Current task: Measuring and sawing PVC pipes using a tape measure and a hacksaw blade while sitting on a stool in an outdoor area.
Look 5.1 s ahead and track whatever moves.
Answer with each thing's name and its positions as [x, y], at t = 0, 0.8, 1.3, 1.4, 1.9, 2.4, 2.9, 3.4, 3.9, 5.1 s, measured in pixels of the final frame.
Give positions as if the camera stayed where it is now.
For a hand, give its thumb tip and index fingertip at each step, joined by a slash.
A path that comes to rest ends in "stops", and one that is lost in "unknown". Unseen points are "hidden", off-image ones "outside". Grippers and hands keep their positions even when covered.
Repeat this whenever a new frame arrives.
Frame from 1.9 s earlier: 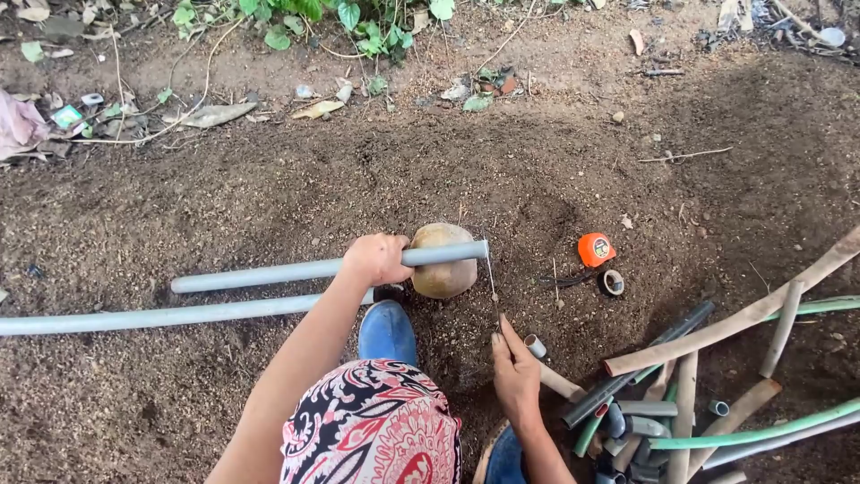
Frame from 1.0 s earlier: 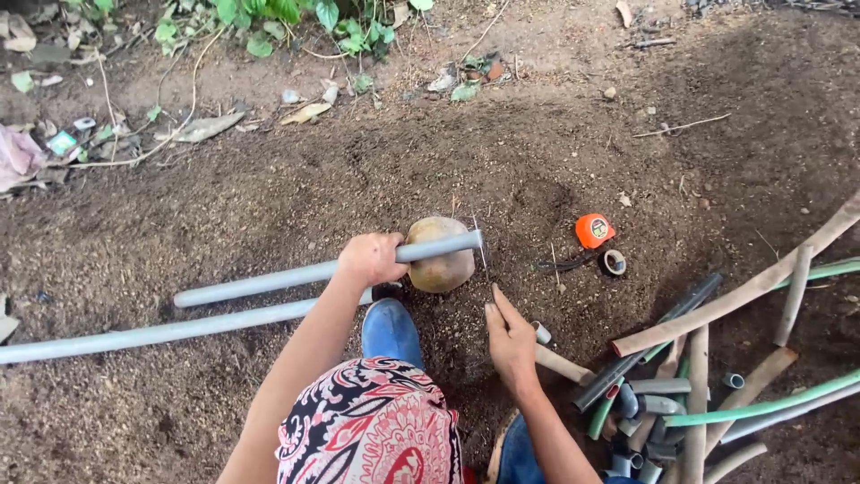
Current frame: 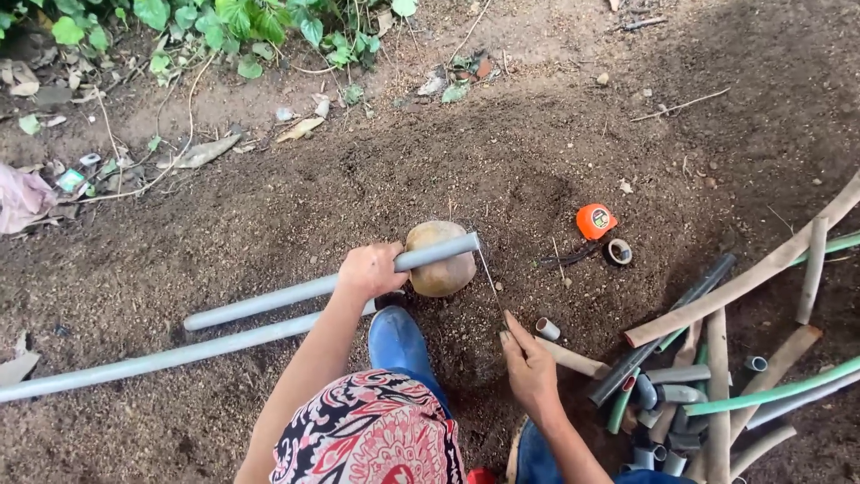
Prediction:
hacksaw blade: [494, 289] [487, 261] [491, 270] [494, 277] [493, 268] [491, 269] [495, 280] [490, 261] [494, 280] [492, 279]
right hand: [504, 339]/[508, 313] [495, 303]/[496, 282] [498, 317]/[497, 288] [507, 327]/[509, 303] [503, 310]/[505, 286] [495, 314]/[495, 286] [506, 326]/[506, 303] [499, 301]/[502, 279] [500, 323]/[506, 297] [498, 322]/[504, 297]

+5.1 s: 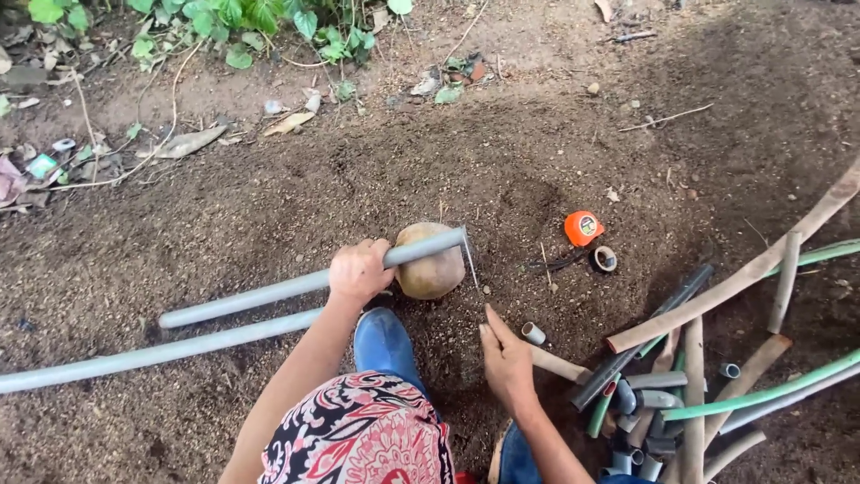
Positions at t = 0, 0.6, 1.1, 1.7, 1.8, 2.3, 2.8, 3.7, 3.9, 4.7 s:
hacksaw blade: [477, 286] [487, 297] [479, 296] [503, 304] [493, 294] [485, 286] [477, 272] [481, 291] [484, 291] [485, 300]
right hand: [482, 330]/[488, 305] [498, 348]/[502, 324] [487, 351]/[492, 324] [518, 360]/[519, 330] [507, 345]/[508, 316] [500, 332]/[501, 306] [487, 309]/[486, 287] [495, 340]/[495, 313] [498, 342]/[499, 317] [496, 363]/[499, 326]

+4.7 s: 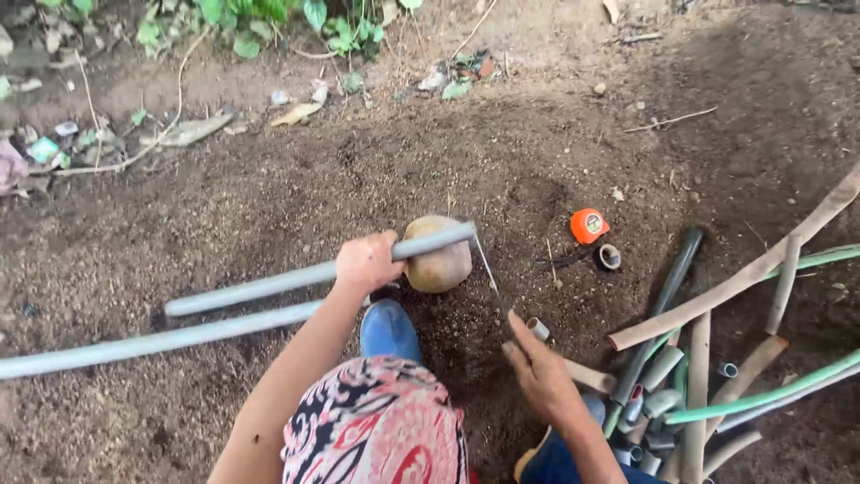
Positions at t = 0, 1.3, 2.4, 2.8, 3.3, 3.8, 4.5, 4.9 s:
hacksaw blade: [496, 289] [500, 279] [503, 275] [494, 274] [495, 273] [487, 272] [490, 282] [489, 269]
right hand: [506, 350]/[509, 314] [516, 332]/[514, 303] [522, 336]/[522, 306] [506, 328]/[506, 301] [509, 333]/[512, 302] [494, 323]/[499, 296] [500, 334]/[503, 305] [497, 316]/[501, 292]

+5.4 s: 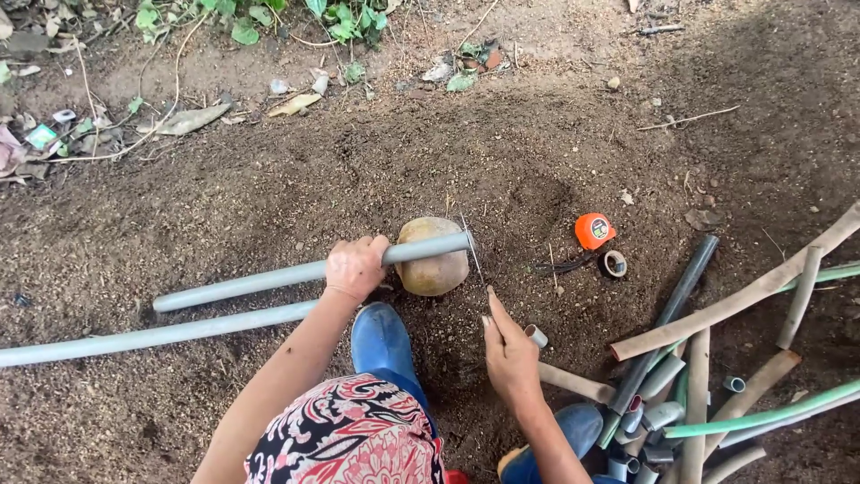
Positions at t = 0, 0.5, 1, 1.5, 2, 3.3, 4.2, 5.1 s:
hacksaw blade: [480, 273] [483, 283] [484, 286] [492, 292] [485, 290] [500, 285] [481, 285] [482, 290]
right hand: [486, 324]/[491, 293] [488, 337]/[496, 306] [491, 345]/[497, 313] [502, 354]/[508, 323] [492, 354]/[499, 320] [515, 349]/[517, 315] [491, 344]/[494, 313] [489, 348]/[497, 318]

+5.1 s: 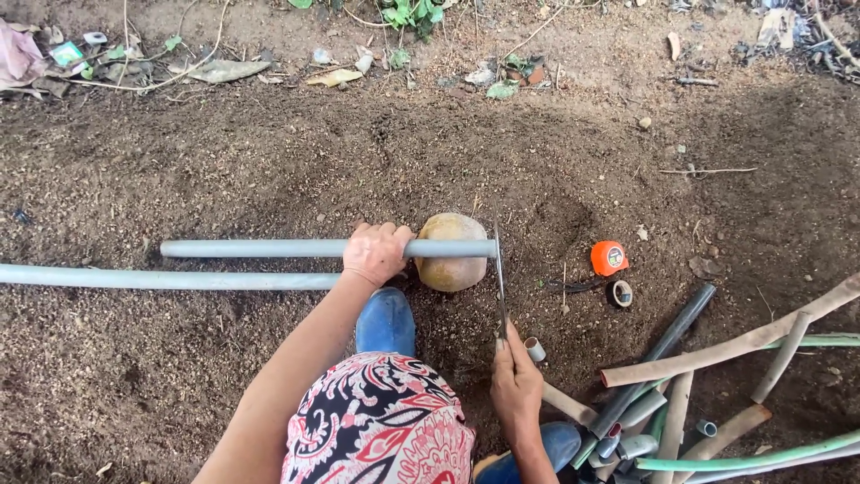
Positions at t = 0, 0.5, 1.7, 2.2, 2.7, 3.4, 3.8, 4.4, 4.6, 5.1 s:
right hand: [499, 347]/[510, 320] [493, 335]/[505, 312] [486, 321]/[496, 298] [489, 337]/[499, 312] [489, 330]/[501, 307] [491, 340]/[503, 315] [494, 341]/[505, 316] [489, 341]/[502, 316] [488, 327]/[498, 302] [484, 336]/[494, 310]

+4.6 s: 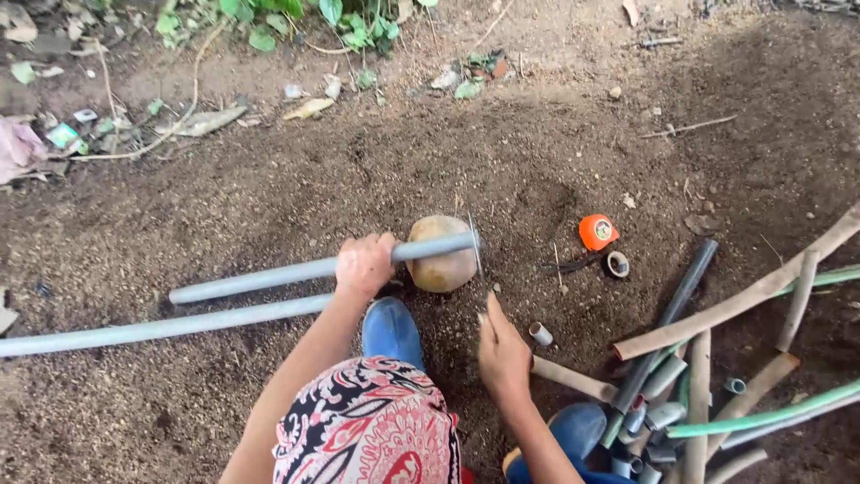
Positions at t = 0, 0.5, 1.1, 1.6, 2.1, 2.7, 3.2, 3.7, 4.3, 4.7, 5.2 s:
short gray PVC pipe: [324, 268] [322, 266] [321, 266] [323, 266] [324, 266] [323, 265] [321, 264] [322, 262] [320, 262] [322, 261] [399, 223]
hacksaw blade: [480, 270] [482, 281] [484, 282] [481, 267] [482, 276] [475, 263] [482, 283] [475, 257] [501, 279] [505, 288] [505, 288]
left hand: [393, 260]/[386, 251] [391, 256]/[386, 250] [393, 247]/[386, 252] [395, 251]/[388, 252] [393, 255]/[388, 249] [385, 248]/[383, 252] [388, 246]/[383, 249] [388, 254]/[383, 246] [385, 244]/[380, 246] [390, 261]/[379, 244] [545, 282]/[528, 243]
right hand: [482, 316]/[489, 290] [481, 326]/[487, 299] [486, 332]/[493, 307] [483, 309]/[491, 287] [485, 329]/[492, 302] [481, 306]/[485, 280] [487, 330]/[493, 303] [479, 298]/[484, 276] [509, 350]/[518, 323] [551, 325]/[567, 289] [643, 288]/[640, 239]

